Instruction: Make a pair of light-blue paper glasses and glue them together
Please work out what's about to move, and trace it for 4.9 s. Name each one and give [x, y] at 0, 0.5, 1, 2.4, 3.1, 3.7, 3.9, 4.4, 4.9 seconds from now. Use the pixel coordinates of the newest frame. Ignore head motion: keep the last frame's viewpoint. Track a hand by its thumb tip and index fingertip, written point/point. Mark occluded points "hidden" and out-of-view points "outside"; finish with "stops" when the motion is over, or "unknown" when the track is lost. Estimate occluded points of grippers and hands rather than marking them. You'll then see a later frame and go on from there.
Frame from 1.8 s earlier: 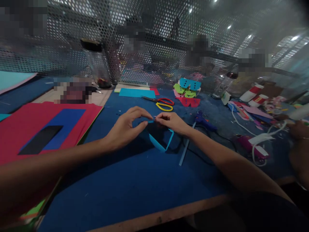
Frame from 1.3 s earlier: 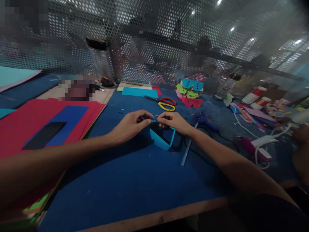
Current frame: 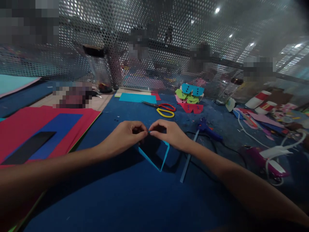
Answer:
light-blue paper glasses: [151, 160] [148, 162] [146, 168] [144, 170] stops
right hand: [150, 133]/[149, 132] [150, 132]/[150, 132] [151, 136]/[151, 136] [152, 136]/[149, 138] [151, 137]/[148, 138] [151, 136]/[148, 137] [151, 137]/[147, 137] [150, 137]/[148, 139] [150, 137]/[150, 140]

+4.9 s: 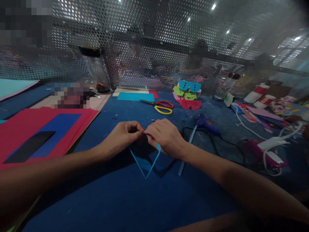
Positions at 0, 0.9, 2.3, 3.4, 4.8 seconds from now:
light-blue paper glasses: [142, 165] [141, 167] [141, 167] [140, 168] [137, 140]
left hand: [146, 134]/[144, 136] [145, 135]/[145, 138] [146, 134]/[145, 137] [147, 135]/[147, 138] [132, 126]/[129, 130]
right hand: [148, 133]/[148, 136] [150, 133]/[148, 134] [145, 134]/[146, 130] stops

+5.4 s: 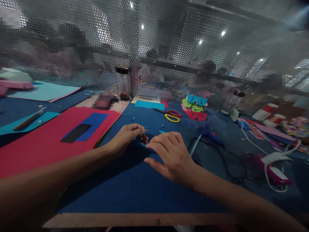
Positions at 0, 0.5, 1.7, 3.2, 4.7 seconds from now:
light-blue paper glasses: [142, 146] [147, 145] [148, 146] [149, 144] [151, 141]
left hand: [149, 130]/[145, 135] [147, 128]/[146, 132] [145, 127]/[149, 126] [143, 128]/[146, 125] [142, 127]/[143, 125]
right hand: [148, 158]/[149, 147] [159, 145]/[157, 145] [160, 143]/[159, 146] [162, 140]/[160, 143] [163, 139]/[161, 142]

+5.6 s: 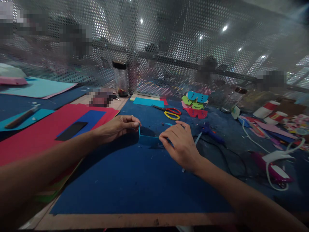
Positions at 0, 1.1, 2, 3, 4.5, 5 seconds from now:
light-blue paper glasses: [149, 139] [150, 139] [150, 139] [151, 139] [154, 134] [157, 135]
left hand: [140, 125]/[139, 124] [140, 123]/[139, 123] [139, 122]/[141, 122] [140, 122]/[138, 125] [146, 139]/[146, 134] [145, 137]/[141, 132]
right hand: [162, 137]/[161, 139] [162, 137]/[161, 139] [162, 137]/[161, 139] [162, 136]/[162, 138] [164, 134]/[163, 137] [180, 119]/[174, 119]

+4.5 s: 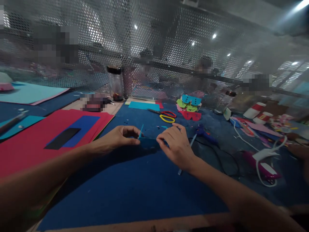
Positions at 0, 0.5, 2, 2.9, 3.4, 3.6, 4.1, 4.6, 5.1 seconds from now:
light-blue paper glasses: [149, 138] [152, 139] [143, 134] [142, 134] [143, 135] [142, 135] [143, 135] stops
left hand: [141, 143]/[141, 138] [140, 141]/[136, 136] [133, 127]/[136, 120] stops
right hand: [159, 138]/[158, 141] [174, 122]/[168, 122] [166, 132]/[163, 131] [164, 134]/[162, 132] [165, 134]/[162, 134] [163, 135]/[161, 134] [164, 133]/[163, 135] stops

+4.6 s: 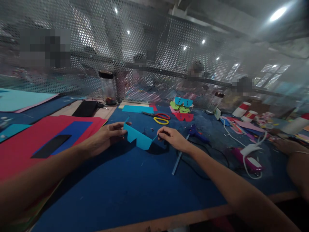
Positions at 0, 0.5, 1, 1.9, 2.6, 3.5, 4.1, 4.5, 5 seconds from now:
light-blue paper glasses: [138, 137] [139, 137] [139, 138] [139, 135] [141, 134] [138, 137] [114, 116] [117, 118] [120, 121]
blue hot glue gun: [197, 134] [197, 134] [197, 134] [197, 134] [197, 134] [197, 134] [195, 133] [196, 133] [189, 122]
left hand: [128, 131]/[131, 124] [128, 131]/[131, 124] [128, 132]/[131, 124] [128, 131]/[129, 124] [129, 132]/[129, 126] [124, 133]/[125, 133] [102, 120]/[101, 119] [104, 122]/[104, 121] [107, 124]/[107, 123]
right hand: [158, 134]/[157, 136] [159, 134]/[158, 135] [158, 134]/[157, 135] [160, 133]/[156, 130] [156, 135]/[155, 133] [156, 135]/[151, 131] [196, 134]/[199, 133] [199, 136]/[200, 132] [185, 126]/[185, 124]

